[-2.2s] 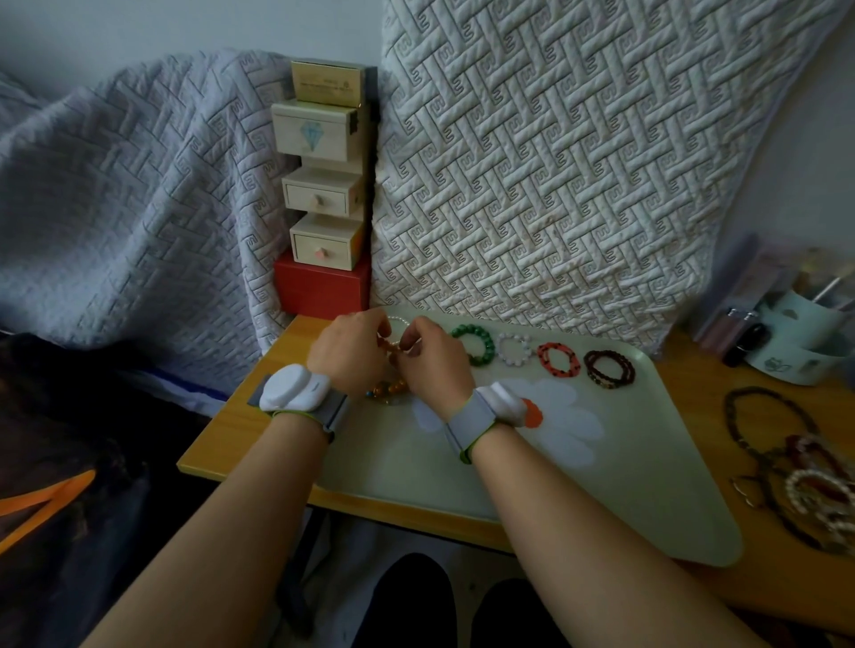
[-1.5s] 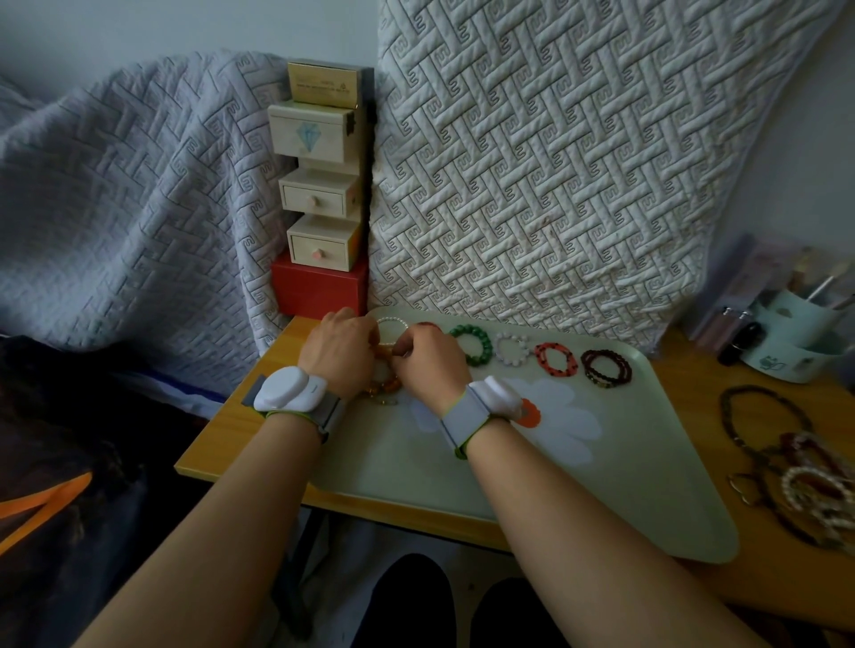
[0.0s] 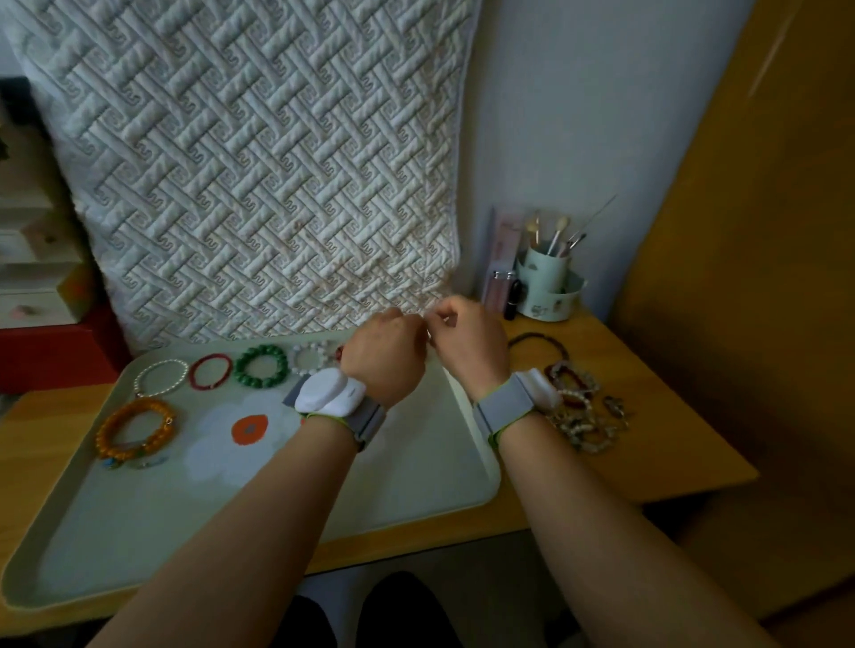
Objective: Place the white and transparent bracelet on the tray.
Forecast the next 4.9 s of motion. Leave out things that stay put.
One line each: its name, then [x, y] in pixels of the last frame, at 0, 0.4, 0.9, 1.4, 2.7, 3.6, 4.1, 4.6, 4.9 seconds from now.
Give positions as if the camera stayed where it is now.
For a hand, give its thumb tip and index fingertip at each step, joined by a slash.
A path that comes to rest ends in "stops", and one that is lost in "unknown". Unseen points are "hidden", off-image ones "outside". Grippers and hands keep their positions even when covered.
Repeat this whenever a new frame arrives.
white pearl bracelet: [572, 406] [572, 406] [572, 406] [565, 392] [534, 354] [511, 360] [509, 351] [502, 335] [499, 326]
clear bracelet with silver beads: hidden hidden [580, 426] [580, 426] [566, 390] [539, 382] [538, 391] [531, 393] [528, 395]
left hand: [420, 335]/[419, 341] [491, 351]/[495, 351] [542, 373]/[536, 377] [541, 376]/[535, 375] [528, 321]/[532, 329] [512, 330]/[509, 339] [504, 319]/[501, 327] [489, 307]/[494, 311] [485, 297]/[489, 304]
right hand: [430, 314]/[430, 320] [515, 328]/[511, 333] [587, 365]/[586, 379] [583, 409]/[576, 392] [558, 366]/[559, 348] [545, 361]/[538, 339] [539, 363]/[526, 347] [493, 382]/[508, 362] [510, 362]/[518, 359]

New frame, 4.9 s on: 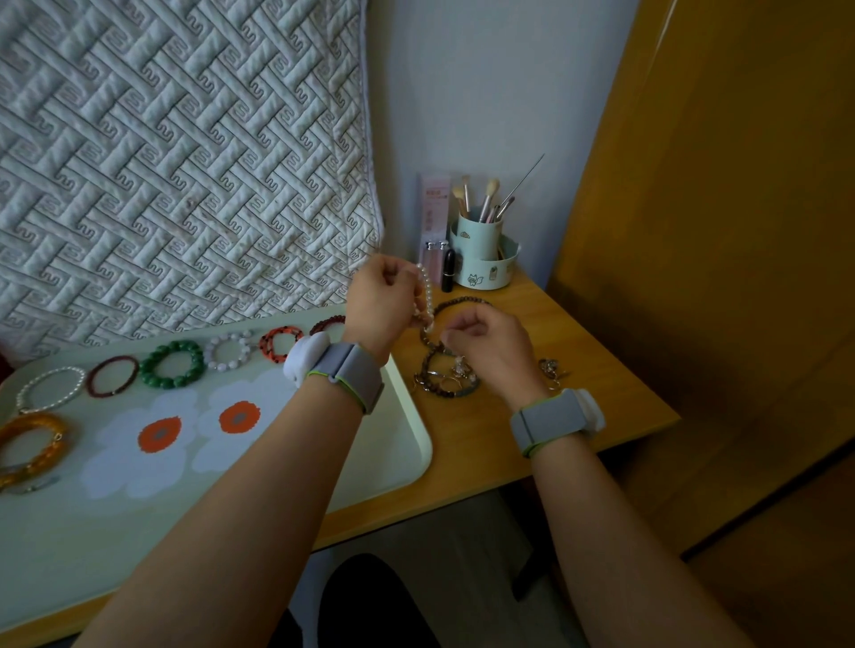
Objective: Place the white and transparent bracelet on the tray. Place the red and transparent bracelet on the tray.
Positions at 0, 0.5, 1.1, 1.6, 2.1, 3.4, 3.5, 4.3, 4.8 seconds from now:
white pearl bracelet: [422, 298] [433, 310] [427, 326] [383, 327] [283, 350] [133, 428] [132, 426] [120, 424] [118, 425]
clear bracelet with silver beads: [461, 366] [477, 361] [467, 359] [426, 318] [325, 337] [197, 416] [195, 413] [177, 417] [175, 413]
left hand: [410, 269]/[414, 276] [425, 281]/[428, 289] [418, 296]/[421, 304] [379, 297]/[385, 304] [281, 310]/[289, 322] [118, 389]/[124, 388] [112, 387]/[117, 388] [91, 411]/[113, 394] [156, 362]/[175, 355]
right hand: [442, 335]/[449, 331] [507, 337]/[497, 331] [481, 346]/[490, 359] [425, 297]/[425, 297] [326, 311]/[324, 320] [206, 380]/[212, 392] [207, 378]/[218, 391] [195, 382]/[220, 391] [224, 344]/[231, 362]

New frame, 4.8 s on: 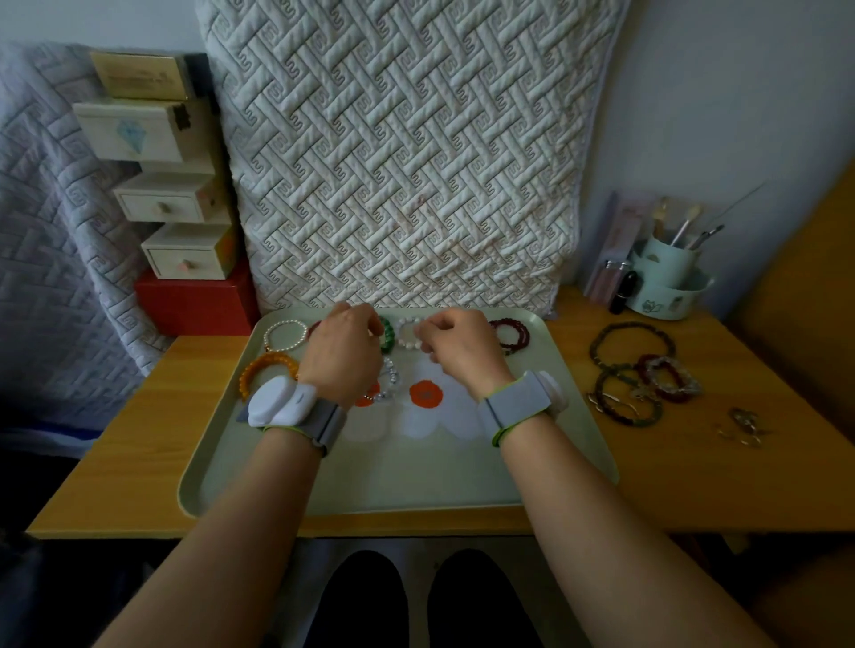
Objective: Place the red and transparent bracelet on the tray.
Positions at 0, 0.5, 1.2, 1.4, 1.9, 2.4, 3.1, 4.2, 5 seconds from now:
dark red bead bracelet: [663, 378] [663, 378] [663, 378] [663, 378] [663, 378] [671, 382] [672, 352] [502, 341] [431, 375]
clear crystal bracelet: [672, 375] [672, 375] [672, 375] [672, 375] [670, 374] [689, 362] [719, 319] [524, 346] [481, 369]
left hand: [366, 332]/[378, 328] [498, 323]/[503, 324] [613, 345]/[600, 347] [626, 346]/[615, 349] [638, 348]/[623, 354] [644, 354]/[629, 355] [662, 326]/[651, 334] [492, 307]/[492, 320] [424, 335]/[424, 342]
right hand: [418, 326]/[421, 344] [536, 306]/[536, 321] [666, 338]/[658, 343] [676, 354]/[670, 349] [676, 367]/[675, 359] [691, 340]/[692, 342] [718, 298]/[715, 297] [518, 313]/[513, 310] [490, 336]/[483, 336]

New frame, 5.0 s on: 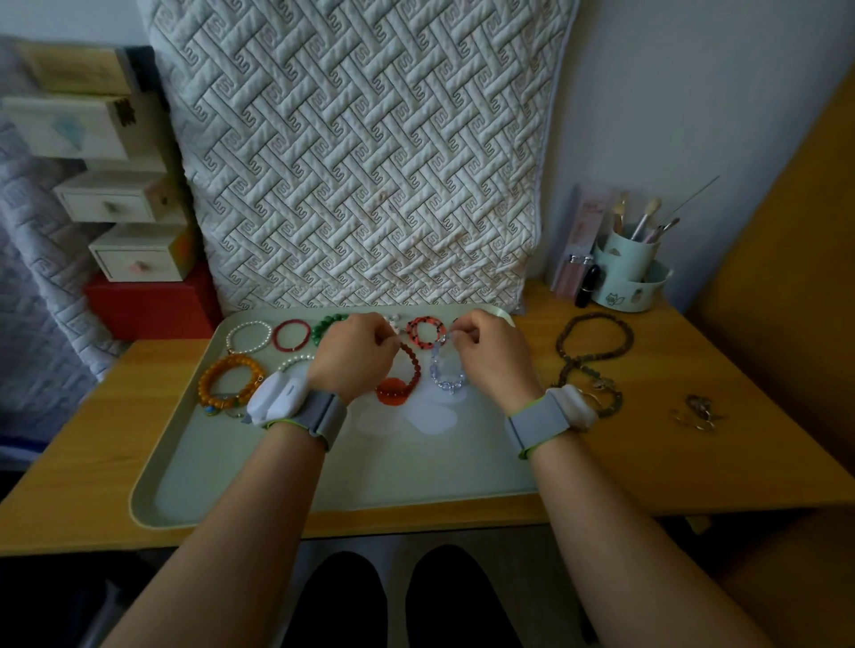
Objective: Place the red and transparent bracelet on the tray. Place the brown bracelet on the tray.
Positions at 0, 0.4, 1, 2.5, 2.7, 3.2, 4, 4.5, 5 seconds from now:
long brown bead bracelet: [592, 363] [592, 363] [592, 363] [592, 363] [602, 356] [632, 324] [622, 246] [529, 246] [510, 295]
left hand: [392, 333]/[393, 340] [387, 340]/[388, 346] [378, 342]/[389, 341] [566, 360]/[557, 364] [597, 336]/[576, 349] [668, 264]/[664, 286] [622, 120]/[633, 154] [528, 136]/[551, 139] [513, 174]/[524, 236]
right hand: [459, 332]/[452, 332] [449, 343]/[445, 345] [449, 340]/[442, 340] [622, 352]/[604, 348] [634, 358]/[615, 347] [638, 334]/[634, 338] [655, 257]/[627, 279] [523, 264]/[544, 299] [516, 195]/[522, 215]

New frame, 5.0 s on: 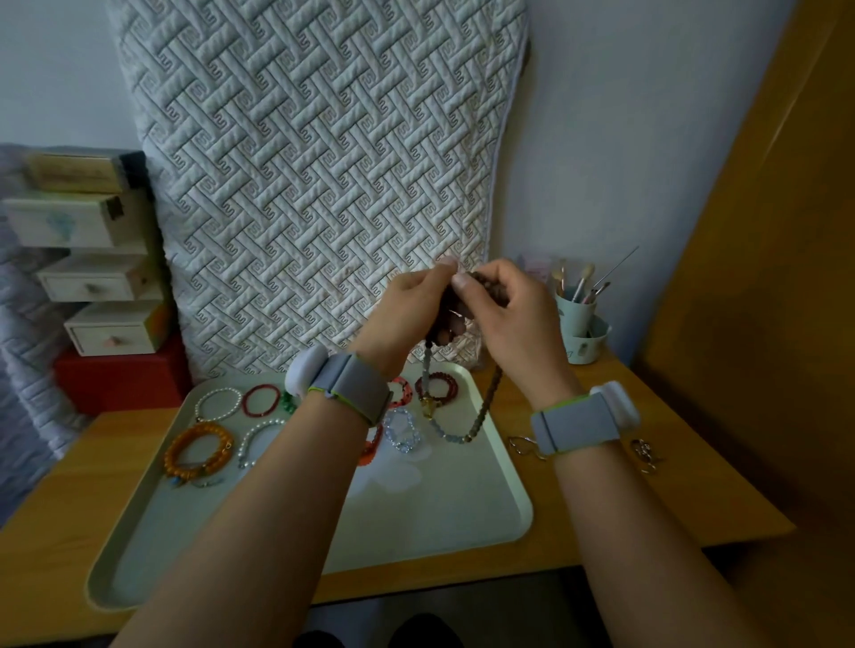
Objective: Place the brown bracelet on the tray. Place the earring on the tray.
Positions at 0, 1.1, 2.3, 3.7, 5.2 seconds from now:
long brown bead bracelet: [460, 358] [422, 311] [426, 352] [460, 410] hidden
left hand: [455, 258]/[469, 306] [400, 244]/[423, 240] [421, 291]/[443, 349] [442, 399]/[446, 390] [499, 401]/[499, 397]
right hand: [458, 275]/[465, 289] [442, 352]/[435, 357] [440, 312]/[430, 300] [472, 401]/[462, 387] [517, 390]/[512, 388]

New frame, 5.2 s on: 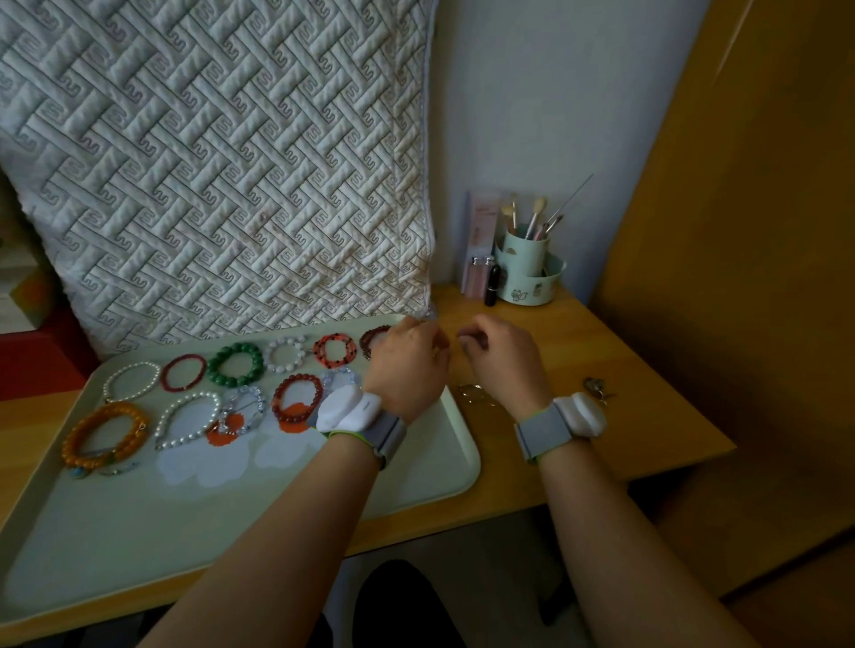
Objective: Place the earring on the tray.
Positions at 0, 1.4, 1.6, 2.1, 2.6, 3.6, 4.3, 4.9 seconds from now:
small silver earring: hidden [506, 383] [505, 383] [512, 380] [529, 382] hidden hidden hidden
gold hoop earring: [468, 393] [468, 393] [468, 393] [468, 393] [468, 393] hidden hidden [481, 382]
thin gold hoop earring: hidden [494, 398] [494, 398] [494, 398] [494, 398] hidden [475, 399] [487, 401]
left hand: [445, 350]/[447, 346] [467, 363]/[473, 365] [465, 360]/[477, 359] [445, 355]/[457, 349] [463, 372]/[461, 371] [452, 356]/[456, 362] [472, 380]/[462, 382] [478, 393]/[466, 383]
right hand: [465, 337]/[461, 336] [519, 385]/[510, 371] [518, 387]/[506, 371] [518, 373]/[512, 373] [549, 363]/[540, 360] [469, 404]/[466, 388] [482, 389]/[482, 387] [491, 397]/[508, 389]

